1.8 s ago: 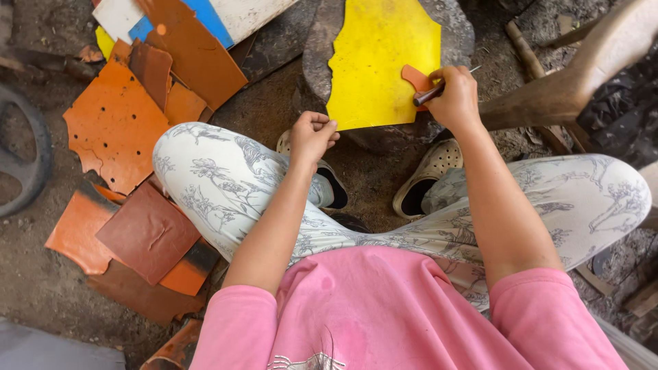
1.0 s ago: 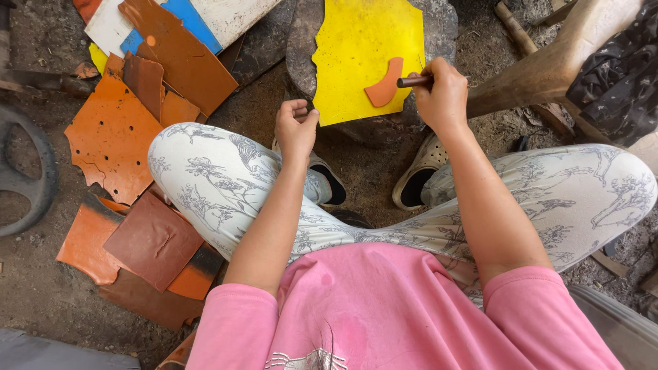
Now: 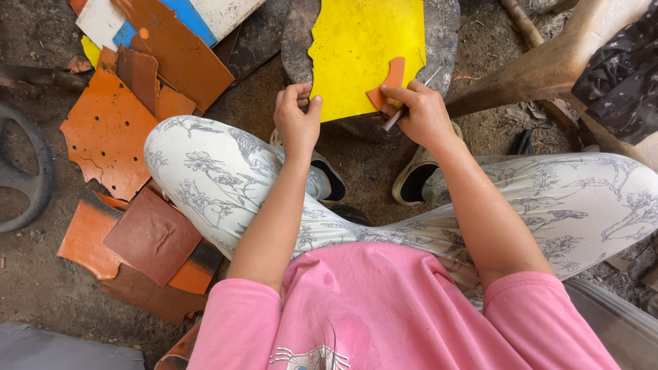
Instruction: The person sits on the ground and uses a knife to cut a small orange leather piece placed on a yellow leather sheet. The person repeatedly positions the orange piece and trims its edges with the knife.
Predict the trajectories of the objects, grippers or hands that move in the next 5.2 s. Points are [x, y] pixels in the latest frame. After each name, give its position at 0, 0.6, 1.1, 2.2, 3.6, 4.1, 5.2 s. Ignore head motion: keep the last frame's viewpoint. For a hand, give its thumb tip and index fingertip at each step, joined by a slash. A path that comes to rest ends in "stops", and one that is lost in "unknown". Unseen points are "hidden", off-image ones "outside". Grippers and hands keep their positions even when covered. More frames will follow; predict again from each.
thin pointed tool with dark wooden handle: [407, 105] [414, 94] [432, 78] [419, 76] [416, 77] [460, 72] hidden
yellow leather sheet: [366, 51] [366, 47] [366, 35] [364, 42] [363, 35] [365, 10] [365, 10]
left hand: [318, 99]/[310, 89] [319, 94]/[311, 82] [377, 107]/[373, 80] [379, 107]/[376, 91] [372, 107]/[362, 81] [385, 69]/[396, 46] [374, 90]/[380, 69]
right hand: [385, 109]/[384, 88] [408, 77]/[408, 53] [419, 67]/[421, 49] [400, 66]/[407, 42] [394, 67]/[412, 58] [439, 44]/[445, 47] unknown

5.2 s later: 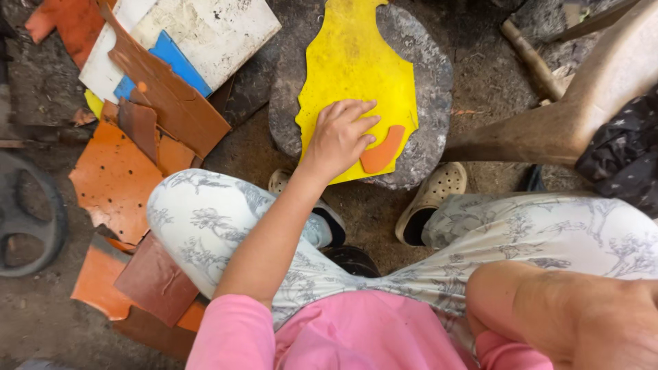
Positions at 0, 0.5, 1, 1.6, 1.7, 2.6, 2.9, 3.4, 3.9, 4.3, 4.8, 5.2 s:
small curved orange template piece: [385, 152] [385, 152] [385, 152] [385, 152] [385, 152] [384, 149] [385, 150] [390, 138] stops
thin pointed tool with dark wooden handle: hidden hidden hidden [465, 135] [460, 130] [431, 154] [448, 134] [471, 80] [421, 94] [418, 102] [409, 87] [434, 74]
left hand: [370, 141]/[375, 121] [369, 141]/[374, 122] [370, 140]/[377, 123] [360, 115]/[375, 94] [366, 126]/[386, 107] [390, 140]/[397, 125] [389, 141]/[394, 129] [389, 142]/[393, 128] [415, 156]/[413, 146] [415, 162]/[415, 152] [413, 158]/[411, 147] [405, 159]/[409, 148]

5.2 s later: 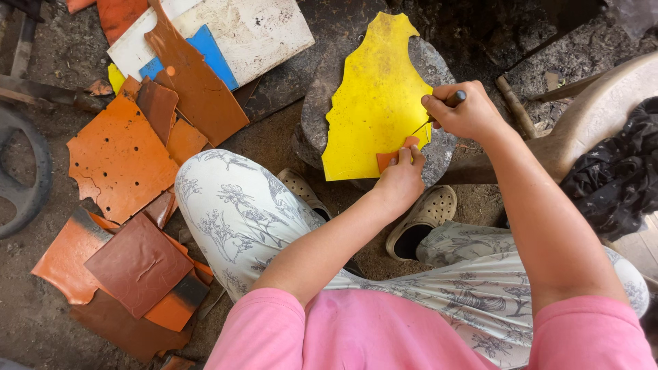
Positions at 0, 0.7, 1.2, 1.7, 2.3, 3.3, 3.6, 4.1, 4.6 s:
small curved orange template piece: [397, 155] [395, 157] [409, 142] [392, 162] [391, 163] [401, 136] [399, 139] [407, 113] [380, 117]
thin pointed tool with dark wooden handle: [443, 107] [451, 114] [469, 135] [415, 183] [411, 180] [417, 131] [421, 141] [454, 118] [423, 116]
left hand: [403, 181]/[408, 172] [405, 184]/[407, 168] [407, 157]/[410, 151] [390, 156]/[405, 151] [406, 151]/[411, 149] [340, 156]/[319, 143] [330, 160]/[316, 146] [317, 156]/[304, 139] [337, 121]/[333, 108]
right hand: [426, 98]/[430, 111] [437, 101]/[435, 116] [459, 121]/[458, 138] [404, 162]/[416, 182] [397, 158]/[410, 173] [400, 140]/[408, 128] [410, 145]/[417, 132] [435, 110]/[444, 111] [407, 111]/[415, 110]

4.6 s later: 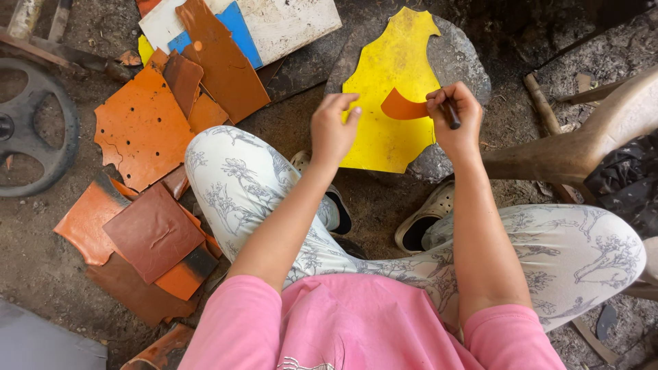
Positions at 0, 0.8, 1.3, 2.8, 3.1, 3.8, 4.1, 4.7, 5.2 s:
small curved orange template piece: [403, 107] [419, 117] [410, 118] [409, 126] [408, 126] [407, 126] [406, 126] [412, 129] [418, 128]
thin pointed tool with dark wooden handle: [447, 108] [455, 123] [448, 131] [454, 133] [442, 132] [441, 132] [483, 126] [483, 129] [471, 136]
left hand: [360, 107]/[357, 94] [394, 115]/[408, 109] [391, 105]/[395, 92] [372, 122]/[376, 109] [378, 134]/[382, 123] [383, 141]/[387, 133] [382, 125]/[387, 115] [397, 132]/[417, 119] [405, 132]/[416, 119]
right hand: [432, 102]/[440, 101] [432, 116]/[443, 114] [425, 119]/[441, 122] [444, 128]/[448, 126] [428, 131]/[436, 127] [434, 130]/[437, 126] [466, 112]/[476, 112] [483, 107]/[471, 114] [466, 114]/[462, 128]

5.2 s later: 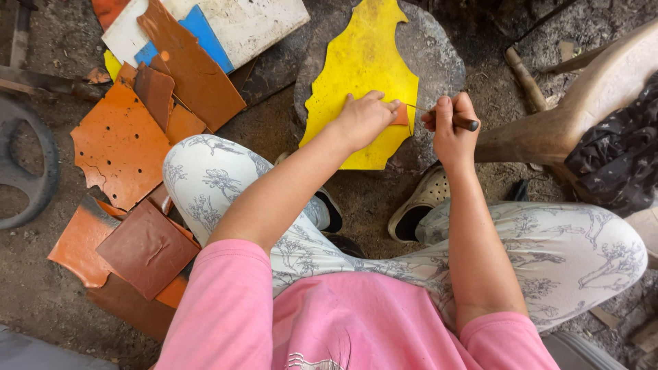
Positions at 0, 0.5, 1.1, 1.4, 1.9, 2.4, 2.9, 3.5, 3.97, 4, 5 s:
small curved orange template piece: [398, 115] [403, 109] [407, 109] [406, 114] [405, 116] [407, 116] [410, 113] [412, 115] [411, 117] [410, 117] [406, 125]
thin pointed tool with dark wooden handle: [451, 119] [477, 131] [435, 130] [434, 130] [425, 134] [488, 129] [418, 147] [413, 148] [431, 146] [433, 146] [421, 89]
left hand: [386, 120]/[396, 106] [390, 109]/[400, 99] [399, 113]/[404, 100] [396, 117]/[404, 104] [398, 119]/[402, 110] [393, 117]/[398, 113] [389, 122]/[396, 114] [392, 122]/[398, 114] [393, 121]/[401, 111] [393, 121]/[401, 111] [430, 144]/[431, 133]
right hand: [444, 96]/[441, 111] [460, 108]/[459, 127] [419, 114]/[422, 129] [418, 116]/[420, 131] [408, 119]/[411, 133] [462, 108]/[466, 128] [400, 132]/[409, 146] [393, 135]/[404, 148] [411, 134]/[421, 148] [412, 133]/[422, 147] [397, 95]/[408, 100]

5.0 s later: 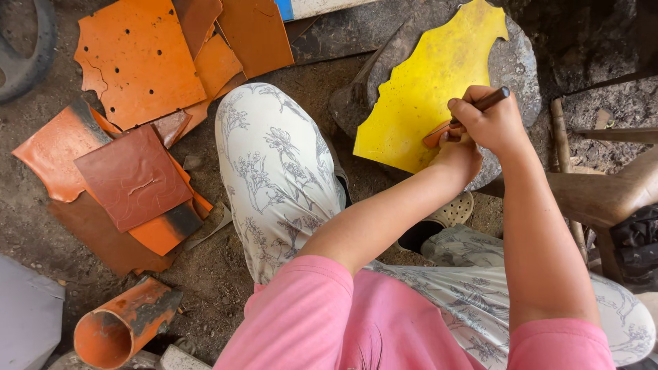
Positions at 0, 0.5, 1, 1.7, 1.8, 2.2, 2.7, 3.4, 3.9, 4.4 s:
small curved orange template piece: [437, 135] [433, 135] [434, 130] [444, 125] [437, 125] [424, 104] [400, 103] [433, 89] [424, 93] hidden
thin pointed tool with dark wooden handle: [477, 106] [480, 99] [512, 100] [482, 143] [464, 137] [449, 119] [432, 123] [459, 110] [461, 96] [481, 106]
yellow leather sheet: [432, 84] [432, 84] [432, 84] [432, 84] [432, 84] [443, 82] [448, 83] stops
left hand: [452, 161]/[456, 151] [441, 155]/[446, 144] [442, 160]/[447, 149] [420, 117]/[433, 98] [395, 98]/[404, 81] [371, 92]/[379, 82] [383, 101]/[382, 79] [376, 90]/[369, 79] [399, 86]/[397, 65] [419, 89]/[420, 90]
right hand: [452, 104]/[459, 112] [457, 97]/[464, 105] [491, 89]/[497, 106] [474, 126]/[478, 121] [455, 135]/[459, 125] [427, 119]/[444, 111] [411, 124]/[426, 114] [438, 95]/[452, 99] [438, 91]/[452, 94] [463, 88]/[474, 94]

